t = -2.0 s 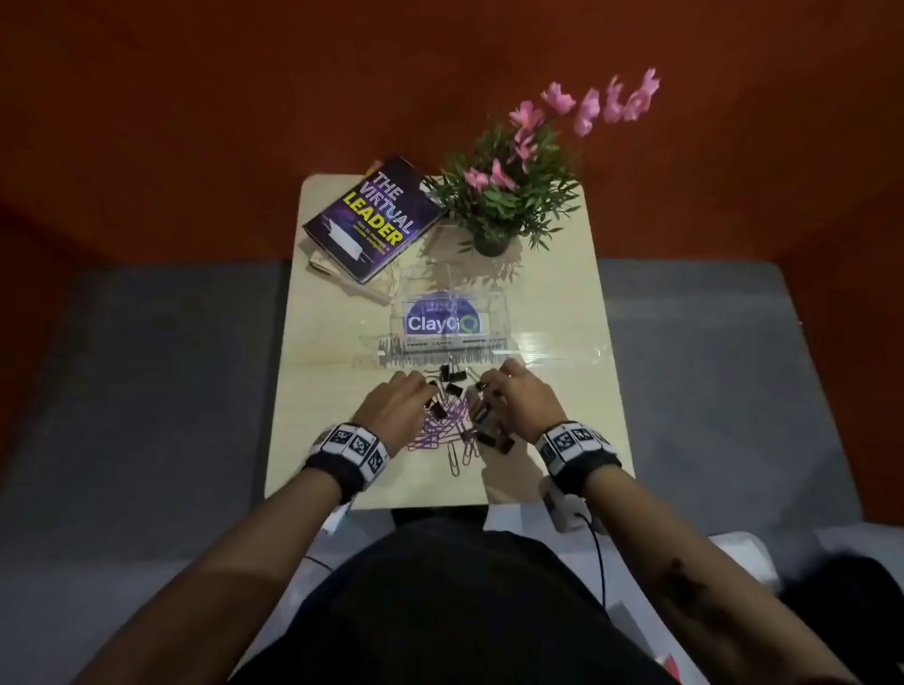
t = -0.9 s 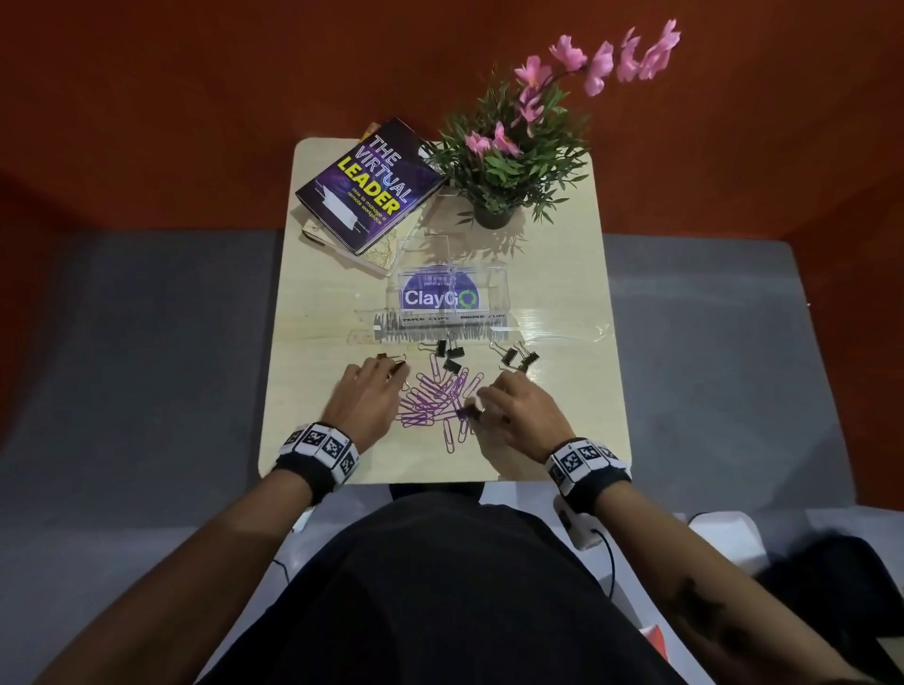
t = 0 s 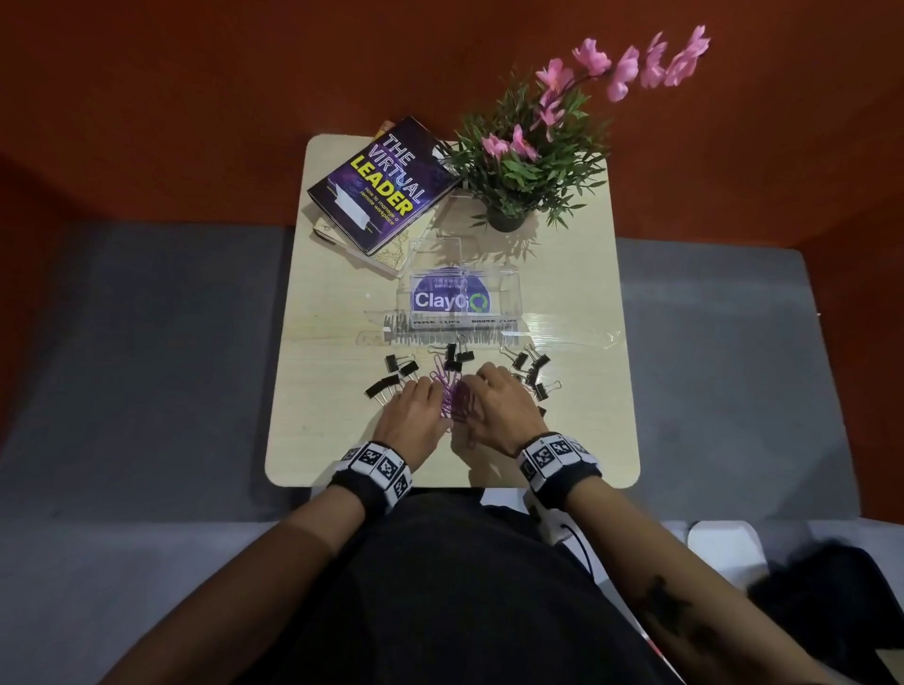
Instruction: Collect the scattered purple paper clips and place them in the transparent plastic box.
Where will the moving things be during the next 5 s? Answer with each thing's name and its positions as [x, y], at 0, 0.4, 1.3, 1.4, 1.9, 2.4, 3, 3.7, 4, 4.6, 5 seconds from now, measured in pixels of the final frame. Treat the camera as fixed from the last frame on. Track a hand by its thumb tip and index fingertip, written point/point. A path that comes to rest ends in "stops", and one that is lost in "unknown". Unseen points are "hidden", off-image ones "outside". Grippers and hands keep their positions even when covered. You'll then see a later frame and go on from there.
bunch of purple paper clips: [452, 398] [452, 403] [468, 391] [467, 386] [440, 295] [434, 307] stops
bunch of purple paper clips: hidden hidden [434, 408] [434, 408] [434, 408] [420, 401] [448, 418] [440, 418] [437, 421] [444, 410] [451, 401]
left hand: [446, 437]/[433, 398] [441, 436]/[437, 404] [431, 331]/[432, 328] [431, 303]/[431, 301] [385, 335]/[396, 332] [361, 405]/[371, 391] [422, 441]/[430, 412] [409, 421]/[425, 388] [406, 401]/[415, 372] [426, 436]/[434, 421] [429, 394]/[437, 389]
right hand: [469, 430]/[471, 394] [471, 438]/[463, 396] [489, 397]/[479, 392] [489, 388]/[481, 383] [458, 304]/[442, 299] [444, 422]/[433, 400] [483, 397]/[478, 379] [465, 445]/[458, 409] [463, 443]/[453, 404] [464, 429]/[466, 418] [464, 407]/[468, 409]

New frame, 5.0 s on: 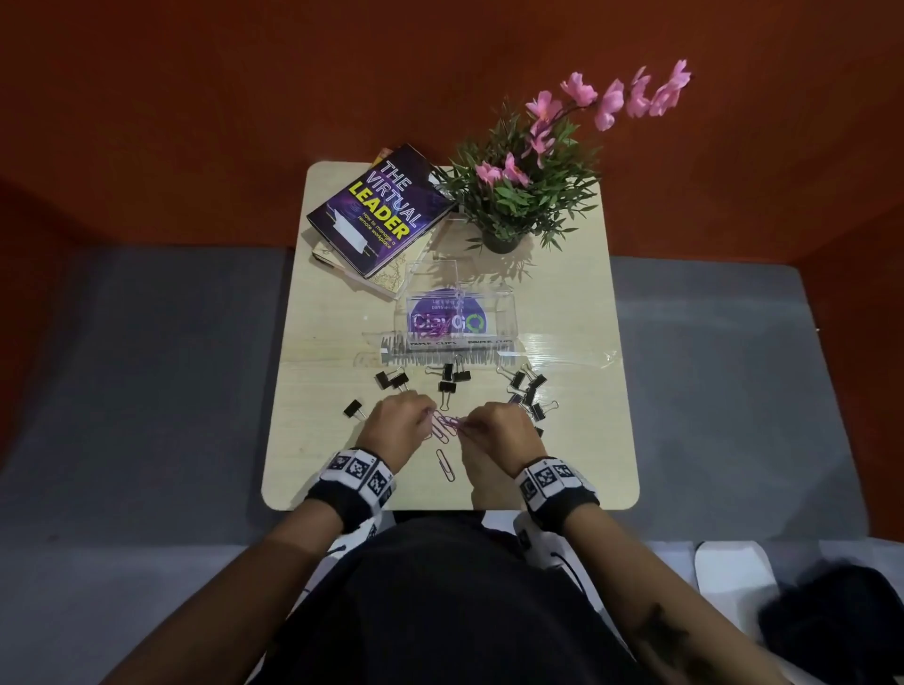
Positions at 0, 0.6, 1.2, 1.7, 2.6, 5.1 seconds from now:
bunch of purple paper clips: [448, 422] [437, 322] stops
left hand: [426, 415]/[433, 410] [402, 336]/[410, 323] [394, 414]/[407, 401] [442, 473]/[437, 429] [425, 454]/[423, 433] unknown
right hand: [461, 428]/[465, 430] [448, 330]/[449, 334] [431, 444]/[427, 432] [459, 453]/[463, 427] [454, 451]/[455, 442] unknown

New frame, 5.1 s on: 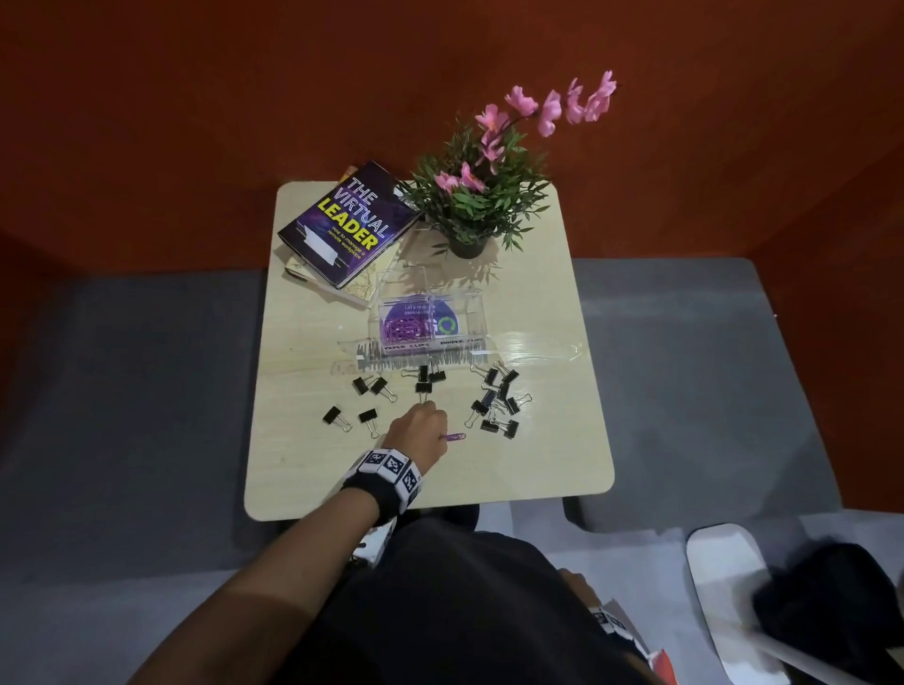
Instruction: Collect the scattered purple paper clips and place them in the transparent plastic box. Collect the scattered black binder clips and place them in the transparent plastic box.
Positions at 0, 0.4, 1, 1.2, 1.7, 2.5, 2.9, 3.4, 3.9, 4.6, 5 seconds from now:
black binder clip: [367, 415] [367, 415] [367, 415] [367, 415] [415, 419] hidden hidden hidden hidden hidden hidden
bunch of black binder clips: [499, 401] [499, 401] [499, 401] [499, 401] [447, 402] [445, 397] [479, 369] [464, 315] [457, 322] stops
bunch of black binder clips: hidden hidden hidden hidden [421, 387] [422, 385] [435, 391] [435, 391] [435, 391] [418, 407] [431, 398]

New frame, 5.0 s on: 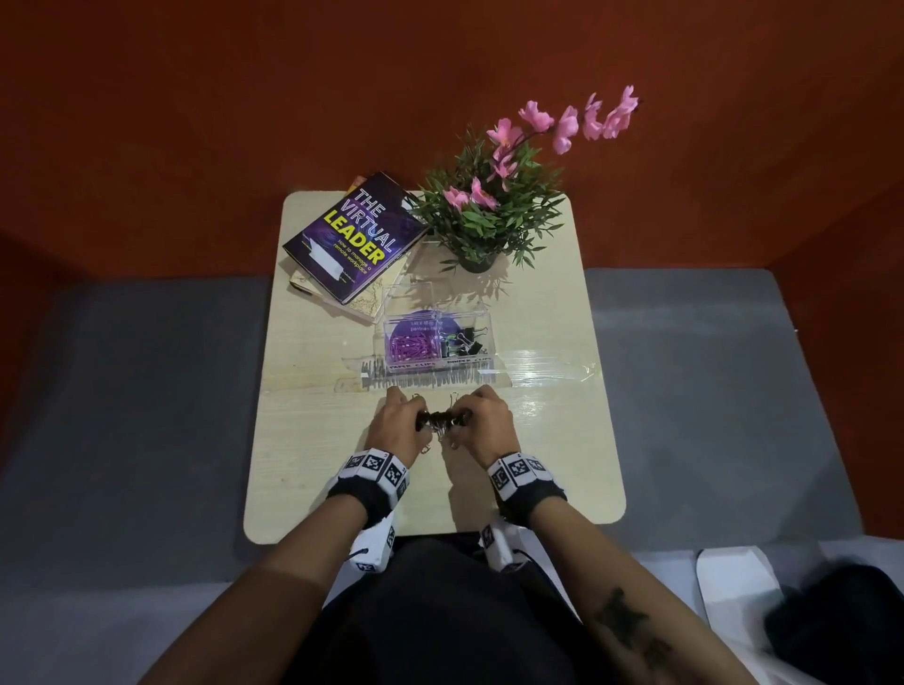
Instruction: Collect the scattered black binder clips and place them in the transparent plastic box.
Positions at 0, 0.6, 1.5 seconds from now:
bunch of black binder clips: [436, 419] [441, 360] [460, 340]
left hand: [423, 434]/[421, 423] [462, 369]/[461, 362] [437, 450]/[446, 409]
right hand: [456, 444]/[451, 422] [489, 355]/[488, 344] [461, 437]/[457, 423]

